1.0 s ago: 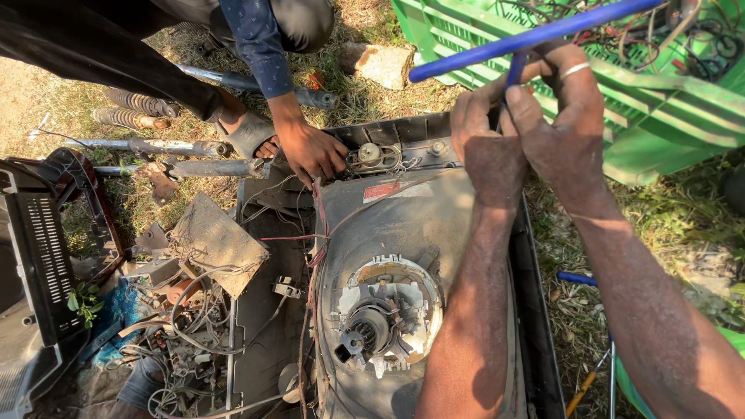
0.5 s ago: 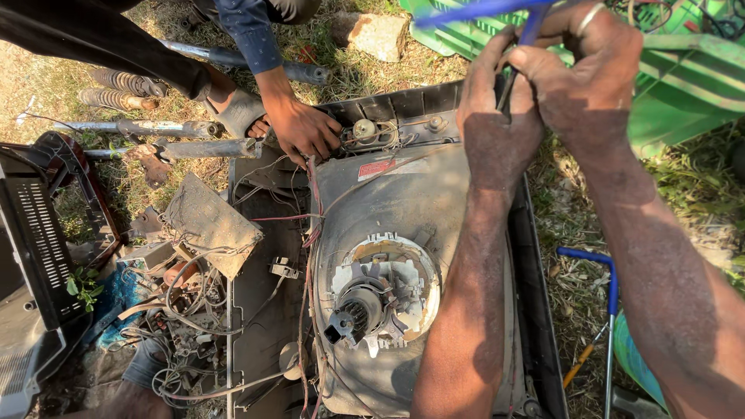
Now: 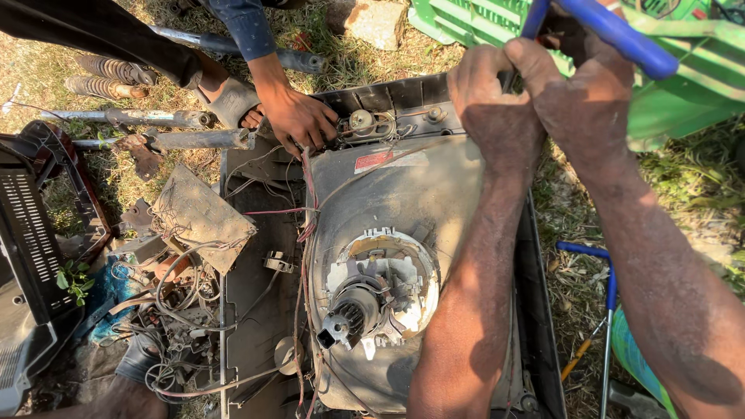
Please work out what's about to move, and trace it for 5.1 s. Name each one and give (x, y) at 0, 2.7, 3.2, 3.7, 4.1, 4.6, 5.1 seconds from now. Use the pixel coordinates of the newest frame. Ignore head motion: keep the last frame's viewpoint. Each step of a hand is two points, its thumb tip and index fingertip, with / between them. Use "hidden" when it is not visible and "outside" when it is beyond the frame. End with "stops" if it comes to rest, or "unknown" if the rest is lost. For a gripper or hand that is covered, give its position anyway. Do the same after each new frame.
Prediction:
blue T-handle socket wrench: (534, 21) (516, 62) (533, 35) (532, 24) (522, 50) outside outside
left hand: (542, 48)/(516, 56) (521, 67)/(514, 51) (526, 56)/(509, 39) (533, 57)/(521, 69) (543, 55)/(513, 20) (535, 31)/(537, 11) (538, 27)/(534, 1)
right hand: (522, 54)/(545, 17) (545, 45)/(545, 53) (515, 39)/(529, 27) (543, 42)/(538, 26) (533, 26)/(544, 25) (531, 11)/outside (527, 20)/outside

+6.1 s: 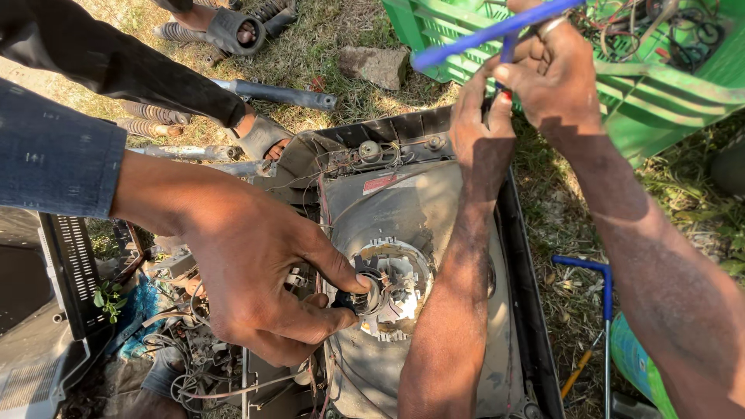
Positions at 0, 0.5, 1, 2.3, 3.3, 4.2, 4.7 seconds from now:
blue T-handle socket wrench: (508, 51) (482, 73) (506, 79) (489, 71) (572, 107) outside outside
left hand: (504, 97)/(495, 84) (509, 96)/(490, 82) (507, 104)/(498, 110) (502, 98)/(470, 94) (557, 143)/(554, 122) outside outside
right hand: (505, 70)/(507, 21) (477, 84)/(489, 72) (483, 83)/(489, 64) (482, 90)/(486, 47) (576, 136)/(566, 113) outside outside

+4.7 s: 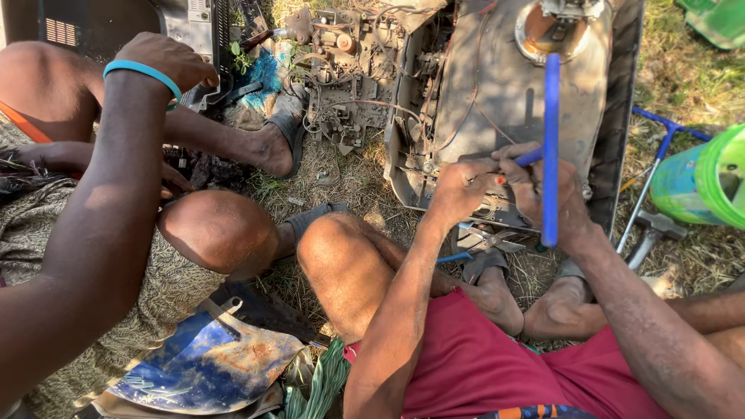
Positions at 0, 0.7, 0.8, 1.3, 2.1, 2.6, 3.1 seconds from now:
blue T-handle socket wrench: (530, 157) (520, 135) (521, 142) (598, 146) (614, 141) (635, 144) (582, 150)
small metal TV speaker: hidden hidden hidden (470, 185) (498, 207) (486, 236) (445, 159)
left hand: (499, 182)/(500, 173) (497, 170)/(500, 158) (494, 171)/(496, 158) (472, 213)/(478, 201) (499, 199)/(496, 189) (497, 226)/(485, 206) (435, 145)/(430, 152)
right hand: (503, 165)/(507, 159) (500, 153)/(506, 144) (501, 156)/(506, 145) (574, 153)/(574, 150) (590, 151)/(591, 145) (608, 150)/(611, 142) (572, 146)/(570, 142)

